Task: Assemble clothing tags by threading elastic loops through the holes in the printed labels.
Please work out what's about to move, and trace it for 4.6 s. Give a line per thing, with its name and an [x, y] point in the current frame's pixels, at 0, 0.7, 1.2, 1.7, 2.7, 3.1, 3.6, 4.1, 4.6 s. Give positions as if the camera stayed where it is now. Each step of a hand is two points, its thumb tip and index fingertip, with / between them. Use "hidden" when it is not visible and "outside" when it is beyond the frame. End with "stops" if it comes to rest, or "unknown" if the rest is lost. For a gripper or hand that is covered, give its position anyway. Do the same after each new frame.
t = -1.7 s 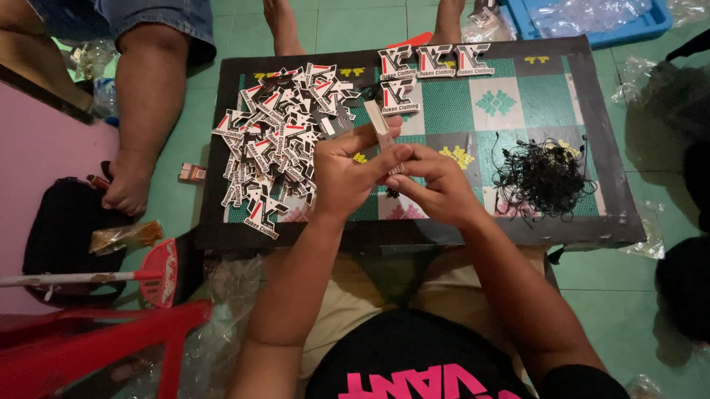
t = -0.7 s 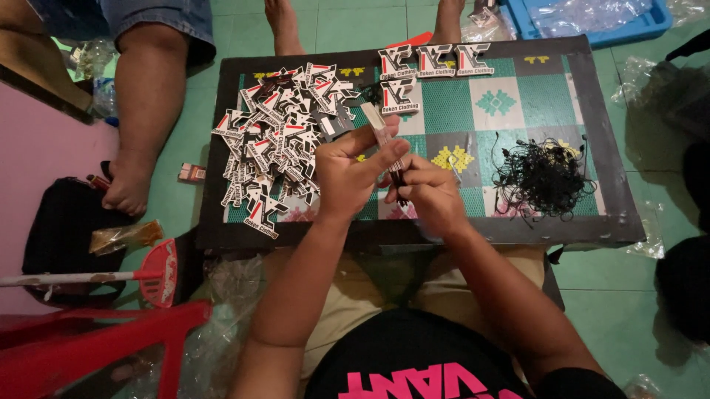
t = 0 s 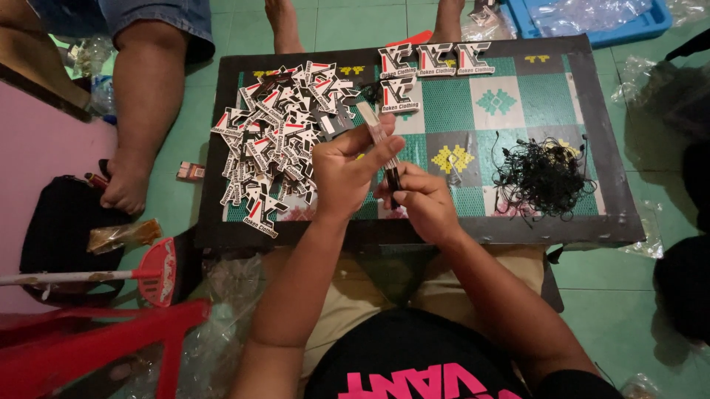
stack of printed clothing tags with black loops: [379, 139] [387, 141] [401, 145] [397, 140] [389, 141] [380, 139] [384, 138] [403, 141] [409, 145]
left hand: [408, 142]/[393, 125] [418, 157]/[402, 133] [429, 176]/[416, 140] [423, 172]/[416, 146] [420, 161]/[404, 136] [412, 151]/[396, 131] [416, 165]/[402, 139] [430, 174]/[421, 142] [437, 179]/[428, 148]
right hand: [396, 197]/[390, 206] [392, 198]/[378, 174] [397, 195]/[398, 148] [397, 180]/[393, 183] [383, 200]/[373, 185] [390, 195]/[385, 200] [381, 190]/[397, 200] [401, 183]/[398, 152] [401, 184]/[396, 186]

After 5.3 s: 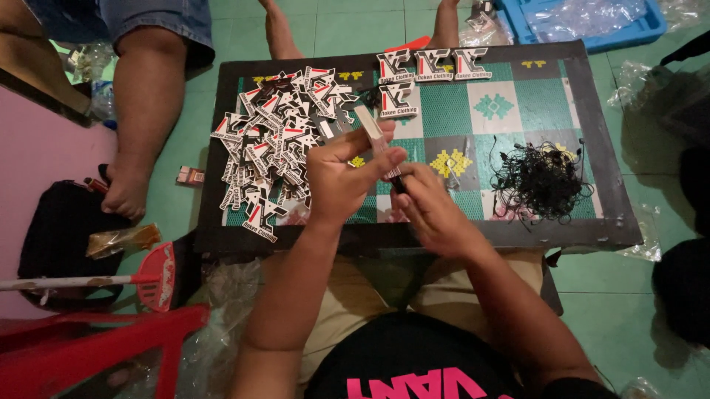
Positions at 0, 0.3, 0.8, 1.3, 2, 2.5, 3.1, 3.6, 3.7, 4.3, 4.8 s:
stack of printed clothing tags with black loops: [377, 142] [375, 150] [372, 156] [398, 162] [414, 191] [412, 162] [412, 166] [414, 163] [416, 164] [416, 165] [413, 175]
left hand: [408, 157]/[394, 139] [393, 147]/[386, 136] [385, 153]/[379, 143] [417, 187]/[400, 173] [400, 199]/[399, 188] [421, 207]/[401, 179] [411, 195]/[405, 189] [414, 191]/[403, 183] [413, 193]/[403, 186] [421, 191]/[402, 180] [411, 171]/[405, 181]
right hand: [399, 199]/[397, 207] [407, 195]/[402, 217] [402, 194]/[397, 214] [413, 186]/[411, 145] [421, 182]/[424, 186] [429, 157]/[435, 170] [430, 169]/[432, 185] [434, 170]/[434, 185] [431, 170]/[432, 184] [434, 174]/[434, 186] [434, 177]/[432, 187]

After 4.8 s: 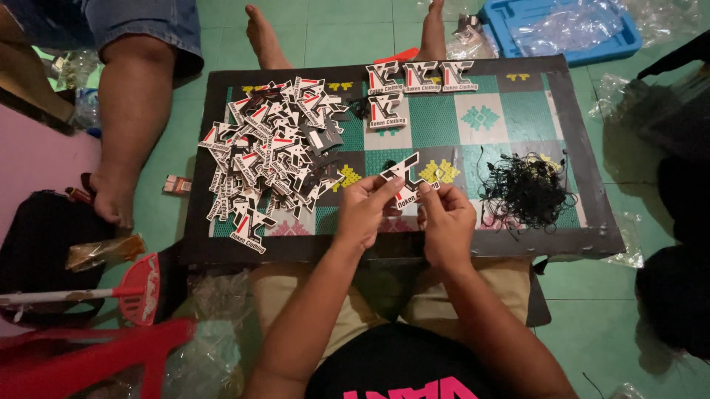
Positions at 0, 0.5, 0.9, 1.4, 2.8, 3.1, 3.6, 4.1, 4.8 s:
stack of printed clothing tags with black loops: [404, 182] [411, 184] [411, 189] [419, 186] [435, 90] [433, 92] [439, 96] [439, 103] [443, 103]
left hand: [402, 178]/[396, 188] [406, 180]/[397, 189] [405, 169]/[415, 181] [397, 152]/[400, 155] [407, 69]/[404, 69] [405, 71]/[403, 68] [406, 86]/[402, 87] [418, 119]/[416, 120] [421, 112]/[415, 120]
right hand: [425, 184]/[423, 194] [431, 191]/[432, 193] [430, 193]/[432, 203] [436, 193]/[436, 199] [436, 107]/[435, 113] [435, 108]/[437, 113] [432, 108]/[439, 114] [437, 112]/[440, 114] [436, 120]/[438, 115]

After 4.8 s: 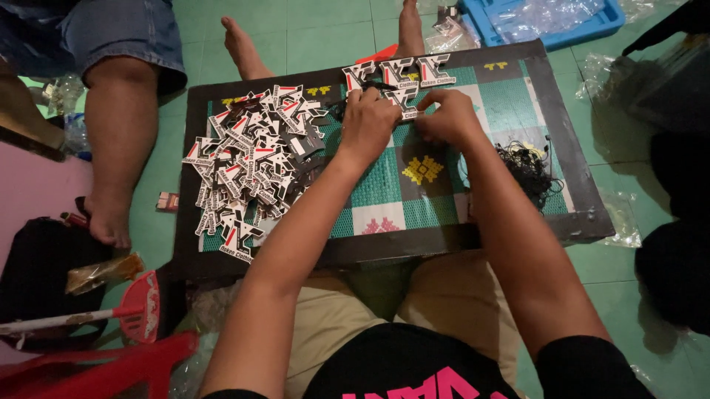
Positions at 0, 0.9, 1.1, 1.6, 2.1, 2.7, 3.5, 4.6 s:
stack of printed clothing tags with black loops: [403, 104] [405, 102] [404, 103] [398, 100] [415, 126] stops
single printed clothing tag: hidden hidden hidden hidden hidden hidden [367, 201] [391, 223]
left hand: [399, 111]/[394, 120] [390, 112]/[394, 119] [389, 111]/[394, 119] [393, 126]/[392, 116] [407, 171]/[401, 148] [340, 146]/[312, 122] [368, 209]/[366, 213] [393, 242]/[395, 222]
right hand: [414, 118]/[417, 112] [420, 115]/[422, 111] [421, 115]/[423, 112] [412, 121]/[410, 109] [451, 115]/[449, 96] [419, 204]/[418, 194] [412, 217]/[410, 212] [565, 167]/[561, 158]

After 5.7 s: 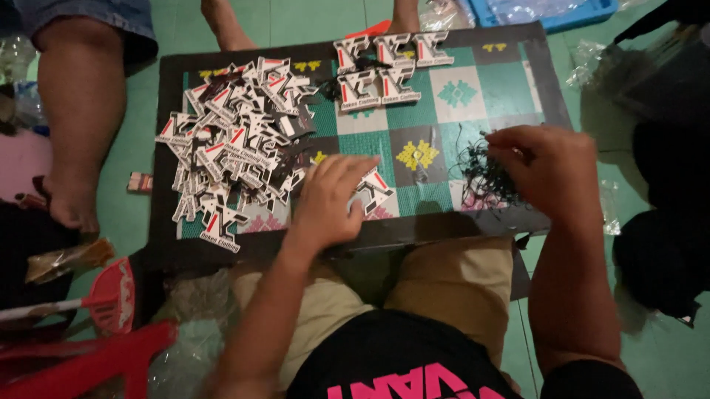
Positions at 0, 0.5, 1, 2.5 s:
single printed clothing tag: [373, 188] [371, 196] [360, 179] [357, 187]
black elastic loop: [484, 136] [435, 156] [388, 160] [374, 179]
left hand: [355, 199]/[378, 158] [370, 204]/[373, 170] [365, 184]/[360, 172] [367, 192]/[366, 168]
right hand: [492, 149]/[493, 137] [446, 156]/[445, 154] [396, 166]/[393, 155] [372, 183]/[374, 179]

